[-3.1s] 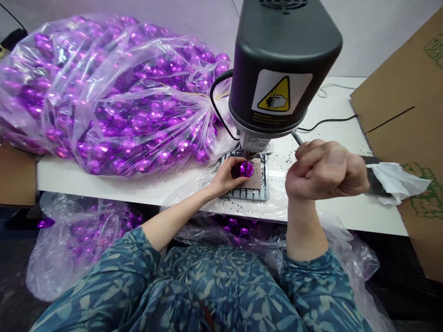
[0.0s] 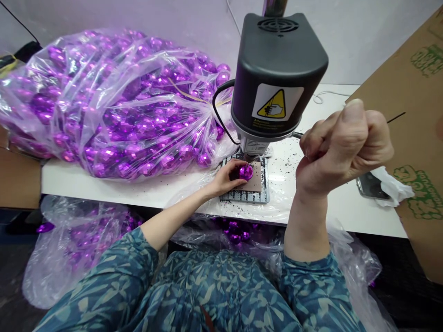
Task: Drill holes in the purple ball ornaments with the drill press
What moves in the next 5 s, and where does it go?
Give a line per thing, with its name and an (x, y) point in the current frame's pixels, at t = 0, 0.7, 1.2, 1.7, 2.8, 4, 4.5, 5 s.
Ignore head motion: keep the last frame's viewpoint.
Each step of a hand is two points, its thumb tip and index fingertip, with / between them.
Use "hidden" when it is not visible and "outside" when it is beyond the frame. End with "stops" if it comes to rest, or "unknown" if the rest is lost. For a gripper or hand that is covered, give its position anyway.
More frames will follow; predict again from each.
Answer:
drill press feed lever: (298, 136) (295, 140) (294, 145) (297, 134) (300, 130) (298, 136) stops
purple ball ornament: hidden hidden hidden hidden (218, 133) (234, 163) (241, 167) (244, 169)
left hand: (247, 181)/(246, 164) (249, 182)/(245, 165) (249, 182)/(245, 165) (248, 182)/(243, 166) (225, 138)/(221, 129) (234, 163)/(228, 158) (240, 170)/(235, 158) (244, 175)/(240, 162)
right hand: (353, 101)/(330, 151) (329, 141)/(324, 174) (314, 163)/(314, 183) (355, 84)/(329, 143) (360, 88)/(332, 141) (361, 100)/(332, 148) (355, 100)/(332, 152) (355, 101)/(331, 152)

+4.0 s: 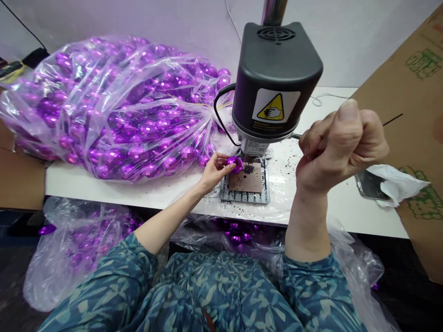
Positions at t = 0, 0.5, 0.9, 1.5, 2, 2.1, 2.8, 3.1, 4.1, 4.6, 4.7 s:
drill press feed lever: (296, 136) (297, 135) (296, 135) (296, 138) (293, 144) (293, 145) (298, 133) (297, 132) (300, 130) (297, 133) (297, 133)
purple ball ornament: (235, 164) (241, 168) (244, 170) (247, 173) (247, 173) (247, 173) (242, 184) hidden hidden hidden hidden
purple ball ornament: hidden hidden hidden hidden hidden hidden hidden hidden (221, 135) (239, 167) (230, 167)
left hand: (235, 164)/(228, 159) (240, 171)/(236, 160) (244, 176)/(240, 163) (249, 182)/(245, 166) (249, 183)/(245, 167) (249, 183)/(245, 167) (250, 197)/(244, 181) (243, 240)/(248, 225) (222, 138)/(222, 133) (238, 177)/(241, 167) (234, 175)/(234, 165)
right hand: (353, 103)/(328, 148) (349, 103)/(329, 152) (348, 104)/(328, 152) (342, 118)/(327, 161) (318, 155)/(319, 181) (317, 157)/(315, 181) (359, 70)/(334, 130) (356, 78)/(329, 136) (352, 98)/(327, 147) (353, 99)/(325, 147) (353, 101)/(327, 148)

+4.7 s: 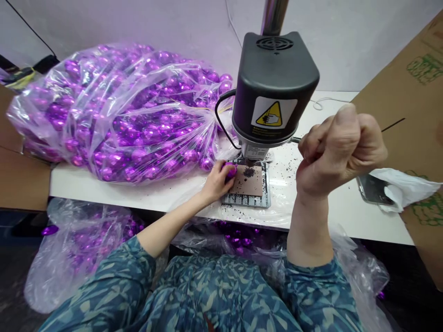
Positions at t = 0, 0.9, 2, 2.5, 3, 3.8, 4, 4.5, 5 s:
drill press feed lever: (296, 139) (297, 143) (296, 145) (294, 149) (298, 140) stops
purple ball ornament: (230, 171) (237, 175) (248, 177) (248, 177) (246, 177) hidden hidden hidden hidden
left hand: (235, 178)/(235, 169) (240, 184)/(236, 167) (251, 186)/(247, 171) (251, 186)/(247, 170) (250, 186)/(243, 171) (222, 152)/(226, 150) unknown
right hand: (348, 110)/(325, 154) (349, 112)/(327, 156) (329, 143)/(321, 175) (310, 166)/(312, 189) (340, 105)/(327, 155) (350, 103)/(325, 150) (351, 104)/(323, 152) (346, 113)/(324, 156) (347, 113)/(323, 155)

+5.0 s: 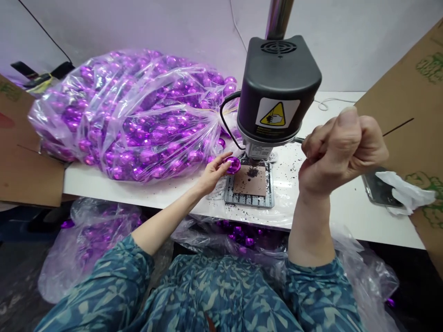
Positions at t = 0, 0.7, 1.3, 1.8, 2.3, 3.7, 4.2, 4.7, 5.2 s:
drill press feed lever: (299, 140) (300, 141) (300, 142) (297, 146) (295, 150) (301, 137) (299, 140) (301, 142) (304, 142)
purple ball ornament: (233, 165) (249, 171) (252, 176) (252, 177) (252, 176) hidden hidden hidden hidden
purple ball ornament: (221, 144) (221, 144) (221, 144) (221, 144) (221, 144) (229, 138) (229, 165) (243, 173) (252, 175)
left hand: (231, 162)/(234, 155) (250, 179)/(247, 165) (256, 185)/(250, 170) (255, 185)/(249, 171) (255, 185)/(249, 171) (230, 146)/(230, 135) (230, 167)/(227, 157) (241, 176)/(240, 164) (249, 184)/(248, 169)
right hand: (349, 112)/(326, 154) (349, 114)/(332, 155) (346, 119)/(328, 159) (328, 150)/(322, 178) (308, 169)/(312, 190) (351, 104)/(328, 148) (352, 105)/(329, 150) (352, 107)/(331, 153) (349, 109)/(333, 155)

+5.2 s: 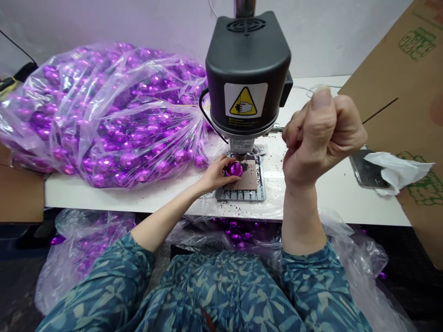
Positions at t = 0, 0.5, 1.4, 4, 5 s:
right hand: (320, 85)/(311, 140) (319, 94)/(310, 145) (295, 153)/(299, 173) (318, 99)/(308, 146) (319, 101)/(310, 148)

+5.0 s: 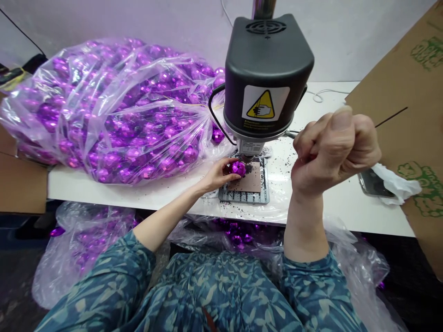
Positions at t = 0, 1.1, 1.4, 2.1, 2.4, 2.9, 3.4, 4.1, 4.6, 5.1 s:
purple ball ornament: (238, 169) (246, 173) (246, 172) (243, 172) (244, 211) hidden hidden hidden hidden hidden
purple ball ornament: (218, 135) (218, 135) (218, 135) (218, 135) (218, 135) (215, 134) (212, 130) (233, 169) (243, 170) (245, 173)
left hand: (241, 176)/(240, 161) (248, 182)/(244, 166) (248, 182)/(244, 166) (247, 181)/(242, 165) (245, 225)/(252, 211) (220, 141)/(226, 139) (216, 131)/(217, 125) (237, 169)/(236, 162) (244, 175)/(242, 162) (248, 182)/(244, 166)
right hand: (343, 110)/(325, 156) (328, 140)/(318, 171) (312, 158)/(309, 180) (344, 58)/(328, 119) (350, 54)/(327, 110) (350, 58)/(334, 117) (353, 63)/(326, 128) (354, 67)/(332, 125) (359, 67)/(330, 129) (351, 88)/(324, 143)

